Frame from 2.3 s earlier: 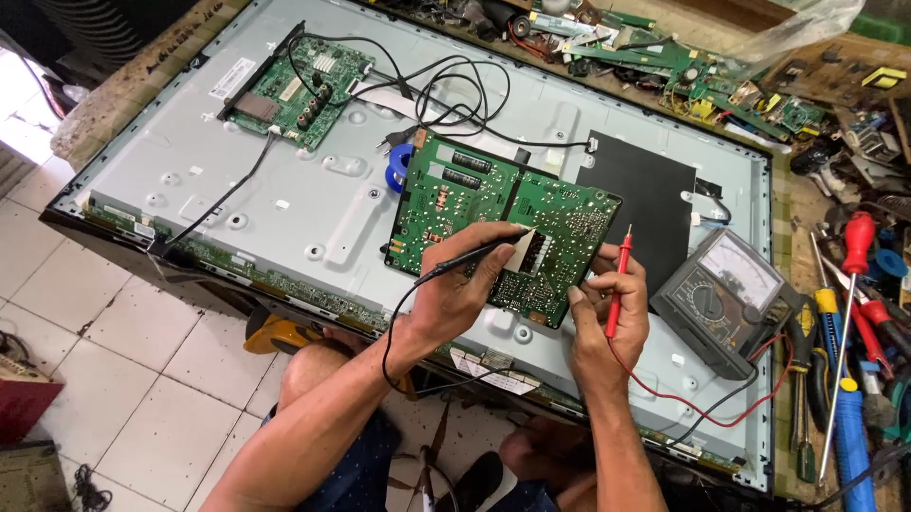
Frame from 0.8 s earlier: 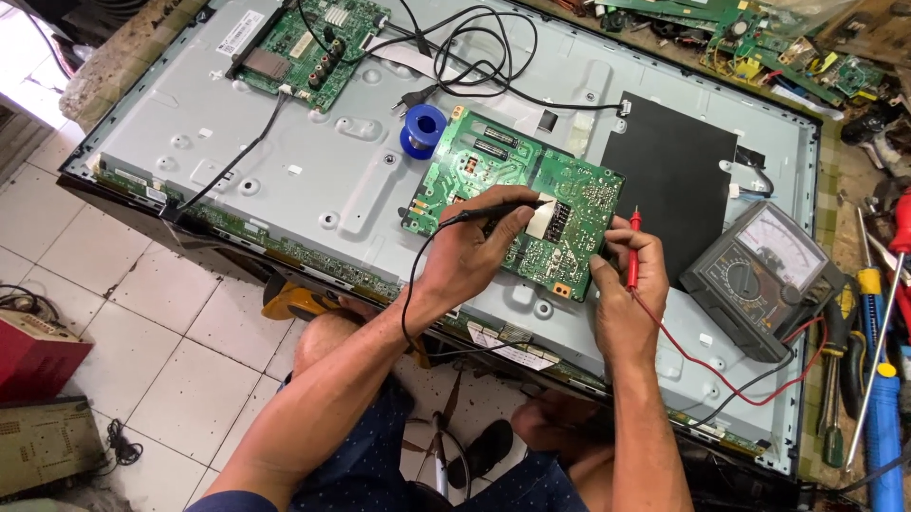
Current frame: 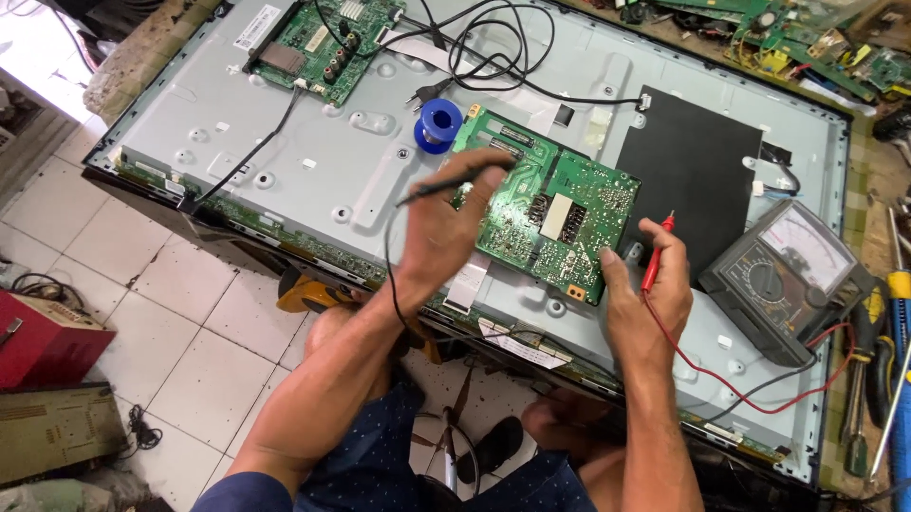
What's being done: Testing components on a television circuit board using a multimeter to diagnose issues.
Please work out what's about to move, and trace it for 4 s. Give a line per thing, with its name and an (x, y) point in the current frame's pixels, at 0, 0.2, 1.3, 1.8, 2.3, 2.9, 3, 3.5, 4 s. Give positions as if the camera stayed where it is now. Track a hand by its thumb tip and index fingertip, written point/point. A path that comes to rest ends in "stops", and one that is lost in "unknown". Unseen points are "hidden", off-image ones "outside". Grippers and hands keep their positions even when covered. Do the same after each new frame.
green and tan power supply circuit board: (538, 203) (537, 204) (547, 206) (568, 209) (560, 208) (554, 195) (557, 192) stops
black multimeter probe: (455, 181) (414, 158) (443, 172) (452, 173) (442, 172) (419, 164) (415, 165) (424, 165) (563, 149)
red multimeter probe: (656, 255) (647, 255) hidden hidden hidden (665, 242) (675, 244) stops
left hand: (498, 172)/(510, 160) (456, 149)/(465, 137) (482, 164)/(494, 153) (493, 164)/(505, 153) (485, 161)/(496, 151) (453, 149)/(469, 139) (450, 151)/(466, 140) (456, 149)/(472, 136) (611, 158)/(621, 147)

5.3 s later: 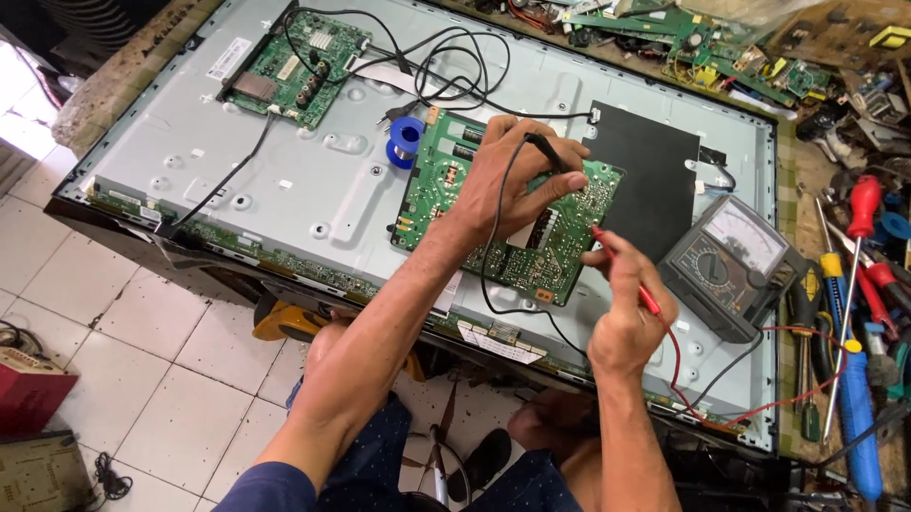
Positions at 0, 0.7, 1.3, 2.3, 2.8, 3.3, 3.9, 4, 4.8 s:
black multimeter probe: (549, 154) (541, 152) (526, 215) (522, 220) (531, 230) stops
red multimeter probe: (625, 272) (609, 267) (620, 259) (639, 254) stops
left hand: (585, 180)/(584, 174) (571, 181)/(575, 184) (550, 220)/(565, 213) (547, 223)/(560, 213) (558, 236)/(573, 222) (560, 242)/(578, 227) stops
right hand: (628, 255)/(611, 235) (596, 249)/(591, 247) (604, 243)/(601, 241) (630, 236)/(621, 233) (626, 239)/(614, 240) stops

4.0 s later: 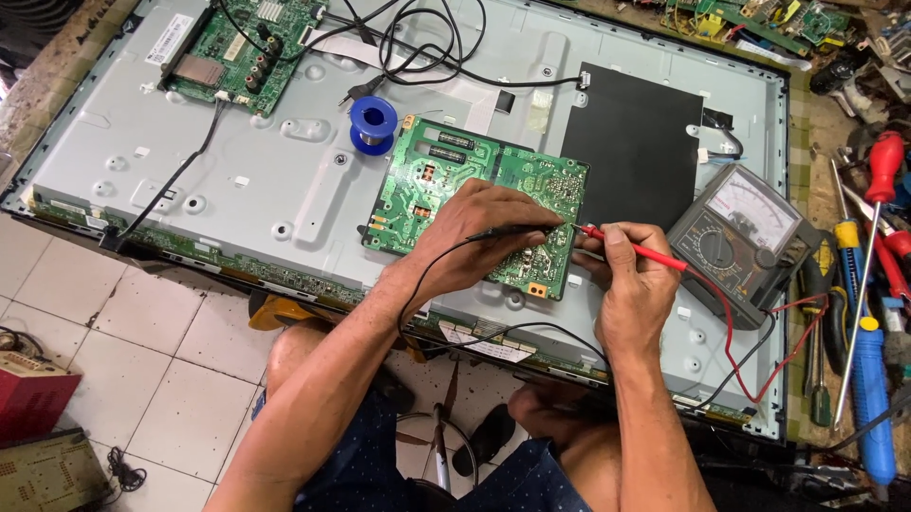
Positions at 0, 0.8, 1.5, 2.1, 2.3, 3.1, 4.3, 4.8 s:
black multimeter probe: (515, 229) (513, 226) (525, 198) (533, 196) (531, 196) (522, 190) (526, 195) (527, 196)
left hand: (545, 239)/(560, 220) (546, 236)/(562, 216) (552, 206)/(574, 196) (565, 205)/(575, 207) (564, 208)/(574, 208) (553, 203)/(566, 202) (561, 203)/(572, 203) (562, 209)/(568, 209)
right hand: (614, 228)/(602, 225) (614, 228)/(602, 225) (608, 229)/(600, 228) (596, 233)/(593, 232) (595, 235)/(593, 233) (608, 231)/(602, 226) (595, 234)/(593, 230) (592, 234)/(591, 230)

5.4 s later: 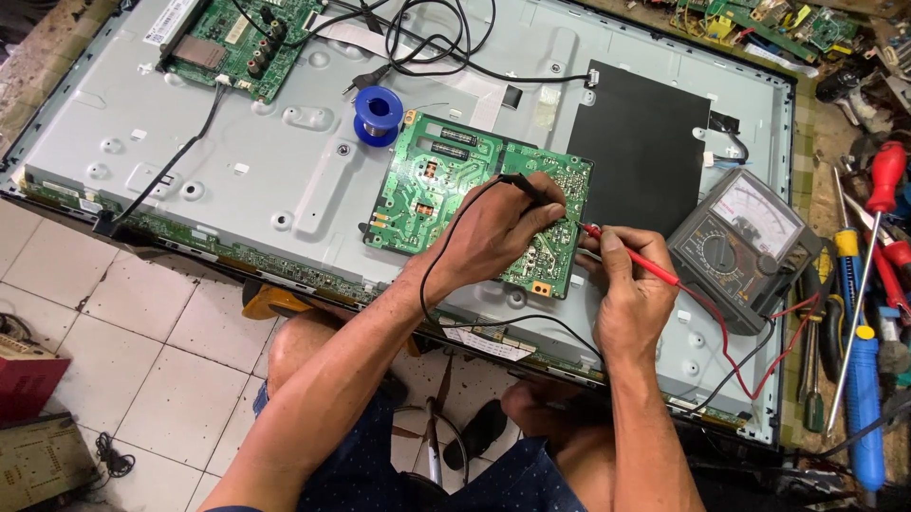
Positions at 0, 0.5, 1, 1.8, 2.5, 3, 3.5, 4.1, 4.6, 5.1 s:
black multimeter probe: (532, 189) (530, 190) (534, 196) (513, 212) (516, 216) (517, 215) (517, 215) (486, 193) (477, 195) (369, 161)
left hand: (562, 201)/(569, 206) (564, 201)/(572, 203) (569, 204)/(577, 203) (541, 213)/(556, 203) (547, 220)/(564, 206) (549, 216)/(565, 204) (549, 217)/(567, 205) (521, 195)/(539, 183) (513, 186)/(529, 173) (393, 148)/(397, 145)
right hand: (610, 232)/(605, 225) (610, 236)/(606, 231) (601, 234)/(598, 231) (601, 226)/(599, 219) (593, 225)/(593, 217) (593, 225)/(593, 217) (594, 225)/(593, 216) (611, 223)/(608, 212) (579, 229)/(596, 208) (571, 227)/(591, 205)

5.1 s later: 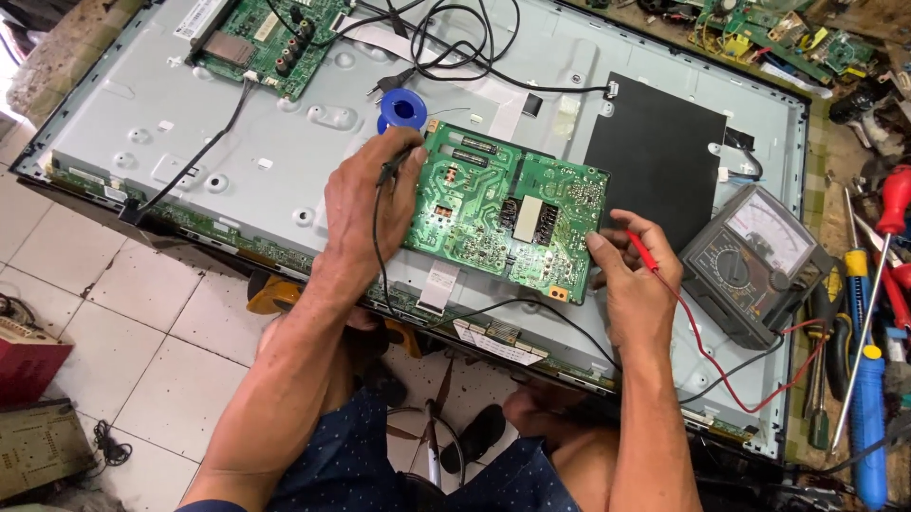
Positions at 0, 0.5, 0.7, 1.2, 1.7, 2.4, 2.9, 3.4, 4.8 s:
green and tan power supply circuit board: (501, 210) (526, 180) (544, 171) (471, 215) (517, 182) (496, 203) stops
black multimeter probe: (396, 161) (374, 162) (367, 170) (319, 169) (346, 167) (529, 220) (532, 217) (531, 229) (535, 234)
red multimeter probe: (641, 249) (658, 245) (684, 257) (632, 305) (644, 258) (626, 251) (654, 244) (643, 245) (641, 239)
left hand: (421, 149)/(424, 146) (407, 138)/(414, 124) (399, 132)/(409, 112) (338, 137)/(353, 112) (381, 130)/(389, 106) (560, 220)/(576, 202) (561, 217)/(579, 210) (566, 224)/(581, 217) (570, 233)/(585, 226)
right hand: (590, 235)/(611, 214) (607, 233)/(633, 218) (625, 235)/(659, 233) (603, 276)/(593, 294) (596, 240)/(617, 233) (583, 232)/(594, 224) (631, 221)/(627, 213) (611, 225)/(607, 217) (600, 220)/(597, 218)

